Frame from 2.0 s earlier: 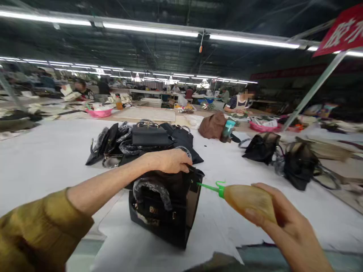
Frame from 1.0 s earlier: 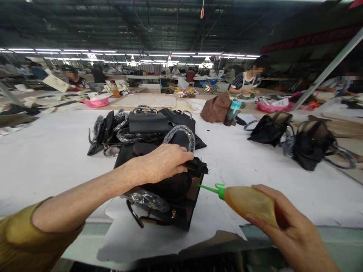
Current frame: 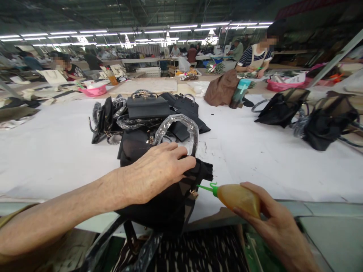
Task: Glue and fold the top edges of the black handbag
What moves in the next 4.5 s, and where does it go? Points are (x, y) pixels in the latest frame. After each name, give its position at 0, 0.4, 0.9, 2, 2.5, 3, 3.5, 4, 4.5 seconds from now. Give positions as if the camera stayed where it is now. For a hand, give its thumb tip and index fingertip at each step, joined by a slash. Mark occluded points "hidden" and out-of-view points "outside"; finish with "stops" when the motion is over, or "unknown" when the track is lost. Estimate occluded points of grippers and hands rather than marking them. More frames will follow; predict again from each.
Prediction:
black handbag with plastic-wrapped handles: (163, 198) (165, 206) (164, 219) (164, 226) (164, 222) (165, 221) (165, 214) (165, 209) (166, 210)
yellow glue bottle with green nozzle: (237, 199) (234, 202) (232, 208) (232, 216) (235, 229) (237, 241) (239, 254) (249, 266) (251, 266)
left hand: (181, 172)/(184, 173) (178, 180)/(183, 179) (170, 198)/(182, 193) (168, 205)/(178, 202) (169, 201)/(181, 195) (172, 195)/(182, 191) (174, 190)/(184, 187) (175, 182)/(184, 175) (175, 181)/(183, 174)
right hand: (238, 204)/(241, 189) (233, 207)/(237, 191) (230, 213)/(232, 196) (233, 218)/(232, 205) (236, 231)/(231, 217) (238, 244)/(229, 222) (243, 258)/(233, 236) (254, 266)/(243, 238) (253, 258)/(246, 252)

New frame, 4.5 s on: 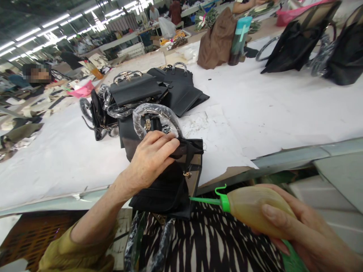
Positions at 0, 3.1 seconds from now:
black handbag with plastic-wrapped handles: (167, 180) (156, 168)
yellow glue bottle with green nozzle: (258, 211) (259, 173)
left hand: (172, 153)/(179, 145) (162, 140)/(167, 124)
right hand: (260, 204)/(253, 201) (265, 169)/(259, 163)

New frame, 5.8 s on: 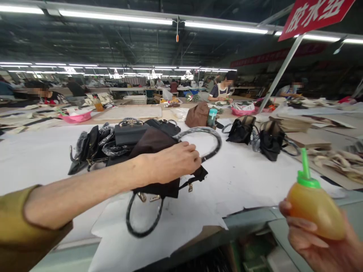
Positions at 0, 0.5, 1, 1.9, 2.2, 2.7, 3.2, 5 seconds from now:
black handbag with plastic-wrapped handles: (162, 162) (189, 186) (177, 186) (162, 184) (161, 185) (166, 191) (169, 193) (158, 211)
yellow glue bottle with green nozzle: (315, 208) (241, 159) (193, 127) (201, 148) (203, 151) (204, 156) (199, 159) (249, 194)
left hand: (188, 167)/(194, 168) (179, 244)/(160, 253) (171, 229)/(170, 240) (103, 232)/(118, 226) (136, 173)/(144, 166) (151, 177)/(141, 185) (171, 175)/(156, 172) (182, 178)/(182, 178)

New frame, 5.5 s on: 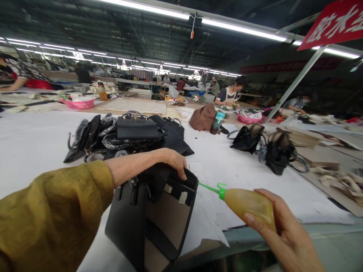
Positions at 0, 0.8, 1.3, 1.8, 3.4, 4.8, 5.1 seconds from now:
yellow glue bottle with green nozzle: (248, 206) (241, 203) (241, 206) (239, 211) hidden (230, 225) (226, 220)
left hand: (185, 181)/(182, 181) (185, 181)/(184, 182) (185, 182)/(185, 182) (185, 183)/(185, 182) (183, 191)/(184, 187) (179, 187)/(176, 187) (178, 188)/(174, 187)
right hand: (247, 211)/(252, 193) (243, 209)/(248, 194) (241, 210)/(247, 198) (240, 210)/(242, 199) unknown

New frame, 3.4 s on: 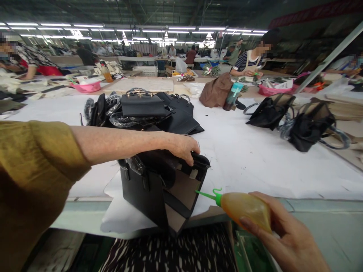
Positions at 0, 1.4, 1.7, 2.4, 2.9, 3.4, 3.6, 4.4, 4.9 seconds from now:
black handbag with plastic-wrapped handles: (163, 189) (160, 185) (159, 185) (154, 198) (152, 201) (149, 203) (149, 203) (150, 197) (152, 198)
yellow glue bottle with green nozzle: hidden (241, 197) (236, 192) (229, 195) (225, 203) (223, 209) (223, 214) (217, 237) (216, 253)
left hand: (191, 165)/(192, 162) (186, 161)/(183, 161) (185, 161)/(181, 161) (175, 177)/(175, 173) (171, 182)/(172, 176) (169, 184)/(171, 177) (169, 184)/(171, 176) (169, 184)/(170, 176) (171, 180)/(172, 175)

